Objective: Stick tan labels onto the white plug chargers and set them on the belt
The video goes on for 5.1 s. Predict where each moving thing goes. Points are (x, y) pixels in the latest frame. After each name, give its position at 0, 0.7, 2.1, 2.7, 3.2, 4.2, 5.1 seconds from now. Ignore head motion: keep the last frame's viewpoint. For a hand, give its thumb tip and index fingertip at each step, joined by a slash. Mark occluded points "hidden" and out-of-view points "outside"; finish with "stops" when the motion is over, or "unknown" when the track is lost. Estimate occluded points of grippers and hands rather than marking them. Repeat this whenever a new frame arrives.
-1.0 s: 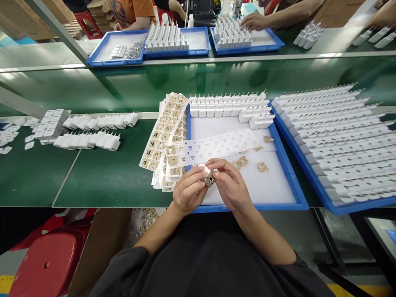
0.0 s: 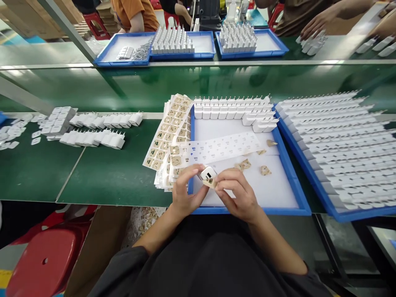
white plug charger: (208, 174) (132, 139) stops
white plug charger: (248, 120) (248, 120) (248, 120) (248, 120) (248, 120) (217, 169) (210, 182)
tan label: (175, 150) (175, 150) hidden hidden (215, 188) (231, 195) (220, 181)
left hand: (208, 182)/(197, 171) (134, 144)/(126, 139) (170, 146)/(170, 149) (168, 146)/(169, 150) (198, 129)/(198, 120) (214, 174)/(213, 156) (212, 189)/(214, 172)
right hand: (219, 187)/(214, 188) (254, 167)/(249, 161) (172, 147)/(170, 147) (172, 147)/(173, 150) (222, 182)/(221, 186) (235, 188)/(236, 190) (227, 173)/(229, 174)

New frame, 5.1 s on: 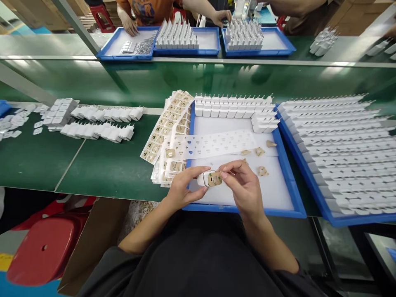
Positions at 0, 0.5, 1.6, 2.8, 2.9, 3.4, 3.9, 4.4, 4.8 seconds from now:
tan label: (214, 178) (213, 180) (209, 179) (207, 179) (207, 180) (211, 175) (208, 183) (209, 182) (209, 187)
left hand: (207, 186)/(210, 170) (207, 186)/(210, 170) (207, 188)/(209, 170) (206, 184)/(205, 176) (206, 184)/(206, 176) (206, 183)/(206, 174) (205, 189)/(204, 176) (208, 187)/(207, 176) (207, 187)/(209, 182)
right hand: (222, 171)/(224, 172) (220, 173)/(223, 174) (215, 174)/(217, 173) (208, 173)/(207, 171) (208, 173)/(207, 172) (204, 177)/(207, 170) (213, 174)/(207, 172) (215, 177)/(213, 173) (214, 180)/(212, 182)

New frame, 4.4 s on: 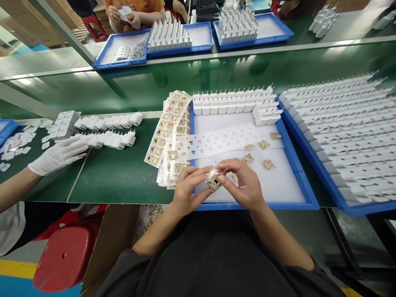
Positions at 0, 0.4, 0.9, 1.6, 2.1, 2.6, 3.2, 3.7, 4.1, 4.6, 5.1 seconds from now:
white plug charger: (213, 178) (212, 180) (212, 177) (212, 177) (214, 183) (182, 164) (136, 137) (126, 135) (121, 138) stops
tan label: (214, 181) (215, 186) (215, 185) (215, 185) (215, 187) (237, 178) hidden hidden hidden hidden hidden
left hand: (214, 186)/(212, 176) (212, 186)/(214, 181) (212, 185)/(214, 181) (211, 184)/(214, 181) (214, 188)/(211, 181) (183, 169)/(176, 151) (140, 140)/(134, 137) (129, 140)/(120, 137) (121, 141)/(111, 137) (91, 138)/(90, 135) (107, 124)/(100, 121)
right hand: (220, 176)/(217, 172) (219, 179)/(217, 181) (220, 177)/(217, 170) (218, 175)/(218, 171) (218, 175)/(216, 175) (242, 175)/(241, 174) (251, 167)/(248, 161) (238, 158)/(234, 154) (235, 161)/(233, 156) (236, 160)/(234, 155) (238, 159)/(236, 154)

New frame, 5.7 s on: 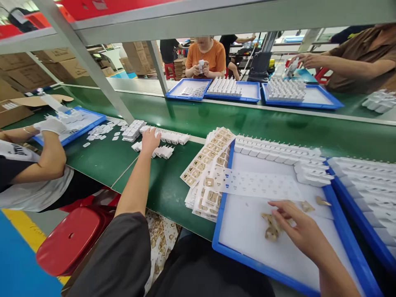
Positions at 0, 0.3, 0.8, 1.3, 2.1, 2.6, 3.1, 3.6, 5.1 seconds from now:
tan label: (210, 182) (210, 182) hidden hidden (221, 184) (223, 190) (222, 190) (224, 191) (236, 186)
left hand: (162, 134)/(160, 131) (202, 173)/(200, 176) (208, 180)/(207, 182) (216, 180)/(212, 186) (223, 187)/(218, 190) (224, 192)/(220, 192) (223, 192)/(218, 191) (223, 193)/(219, 191) (108, 228)/(108, 227)
right hand: (274, 212)/(269, 207) (242, 198)/(234, 192) (212, 182)/(208, 180) (220, 182)/(216, 184) (225, 184)/(222, 182) (225, 192)/(221, 190) (225, 192)/(222, 188) (226, 192)/(224, 187) (239, 188)/(243, 183)

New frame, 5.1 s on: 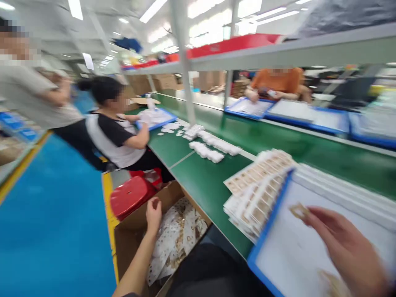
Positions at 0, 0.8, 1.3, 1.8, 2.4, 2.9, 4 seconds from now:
white plug charger: outside outside outside outside outside (315, 263) (312, 265)
tan label: (299, 211) (319, 246) (317, 259) outside outside outside (326, 273)
left hand: (160, 198)/(159, 197) (305, 258)/(311, 242) (309, 262)/(312, 258) outside outside (318, 268)/(321, 257) (314, 279)/(334, 261)
right hand: (306, 213)/(308, 212) (320, 259)/(331, 246) (331, 260)/(326, 256) outside outside outside (343, 277)/(340, 275)

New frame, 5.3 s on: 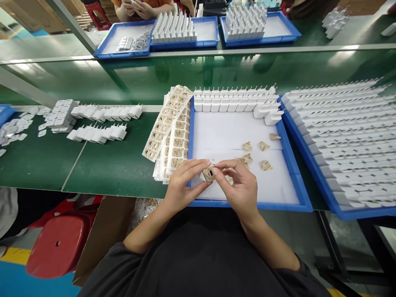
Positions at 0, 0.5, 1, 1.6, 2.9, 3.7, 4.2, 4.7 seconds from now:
white plug charger: (208, 172) (206, 171) (210, 173) (212, 174) (192, 164) (125, 130) (121, 133) (121, 133)
tan label: (209, 173) (207, 171) (210, 174) (211, 178) (225, 184) hidden hidden hidden
full sheet of tan labels: (167, 123) (167, 123) (167, 123) (167, 123) (167, 123) (167, 123) (165, 124) (176, 139)
left hand: (209, 180)/(213, 163) (207, 179)/(207, 161) (210, 179)/(210, 165) (211, 177)/(212, 170) (197, 170)/(191, 156) (131, 137)/(122, 132) (151, 138)/(148, 143) (163, 155)/(165, 157)
right hand: (215, 168)/(215, 167) (208, 170)/(214, 156) (214, 170)/(212, 167) (216, 170)/(214, 169) (230, 176)/(227, 176) (240, 160)/(237, 157) (235, 159)/(233, 155) (200, 169)/(201, 149)

